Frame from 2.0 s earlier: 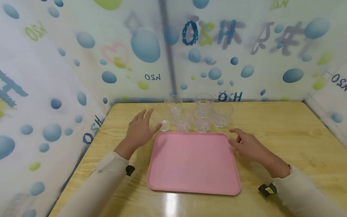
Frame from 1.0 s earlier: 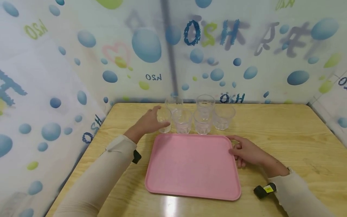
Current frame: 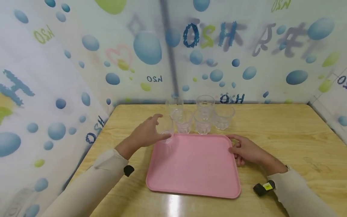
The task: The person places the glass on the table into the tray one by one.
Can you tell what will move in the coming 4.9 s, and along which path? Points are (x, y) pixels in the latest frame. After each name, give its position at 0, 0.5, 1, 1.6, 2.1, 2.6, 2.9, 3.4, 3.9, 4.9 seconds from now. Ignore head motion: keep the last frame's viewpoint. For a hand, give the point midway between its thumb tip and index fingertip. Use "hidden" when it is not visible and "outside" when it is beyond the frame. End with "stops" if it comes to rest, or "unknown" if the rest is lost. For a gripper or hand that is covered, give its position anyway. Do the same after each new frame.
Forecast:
left hand: (163, 125) (165, 130) (166, 131) (168, 130) (177, 120) (182, 116) (184, 116) (185, 116) (185, 113) (183, 123)

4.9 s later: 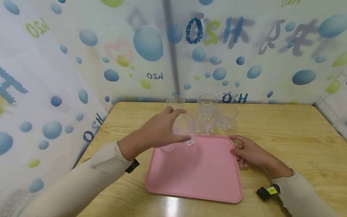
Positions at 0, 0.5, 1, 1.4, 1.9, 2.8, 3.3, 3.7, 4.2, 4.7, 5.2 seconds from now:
clear glass: (185, 128) (180, 144) (168, 156) (159, 163) stops
left hand: (185, 124) (180, 140) (169, 153) (160, 160) (162, 159) (175, 103) (179, 100) (179, 103) (180, 103) (178, 104) (176, 104)

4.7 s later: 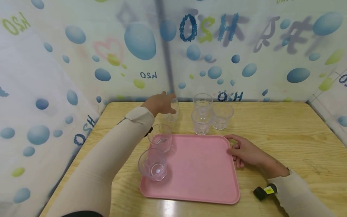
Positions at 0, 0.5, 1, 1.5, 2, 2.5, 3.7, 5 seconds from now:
clear glass: (170, 110) (167, 110) (170, 112) (180, 122) (186, 132) (188, 136) stops
left hand: (173, 104) (170, 104) (174, 106) (184, 118) (190, 129) (192, 134) (148, 115) (157, 138)

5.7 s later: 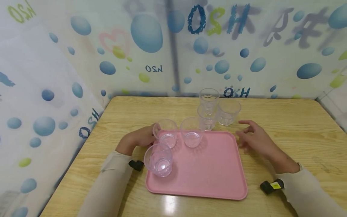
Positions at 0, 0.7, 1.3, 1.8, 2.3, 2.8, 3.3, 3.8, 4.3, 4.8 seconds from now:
clear glass: (229, 113) (228, 113) (231, 114) (232, 118) (223, 135) (204, 152) (193, 160) stops
right hand: (234, 126) (228, 106) (232, 108) (232, 114) (220, 131) (202, 148) (191, 158) (189, 160) (192, 156) (205, 134)

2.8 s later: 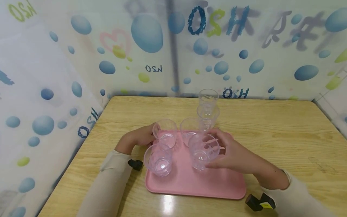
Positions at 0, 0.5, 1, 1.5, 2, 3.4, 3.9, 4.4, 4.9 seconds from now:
clear glass: (204, 151) (192, 160) stops
clear glass: (208, 118) (208, 118) (208, 118) (208, 118) (208, 118) (208, 116) (211, 116) (218, 120) (219, 132)
right hand: (201, 148) (190, 158) (189, 159) (192, 156) (205, 134) (207, 111) (209, 111) (217, 116) (218, 129)

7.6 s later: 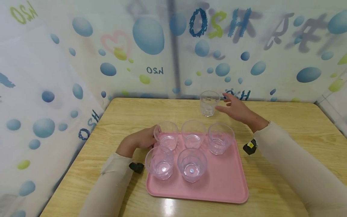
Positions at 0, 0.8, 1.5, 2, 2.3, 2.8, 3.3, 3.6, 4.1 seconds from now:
clear glass: (209, 103) (209, 103) (209, 104) (212, 104) (215, 102) (225, 97) (234, 98) (238, 108) (244, 132)
right hand: (216, 99) (210, 98) (210, 100) (212, 99) (216, 98) (226, 92) (236, 95) (240, 107) (245, 131)

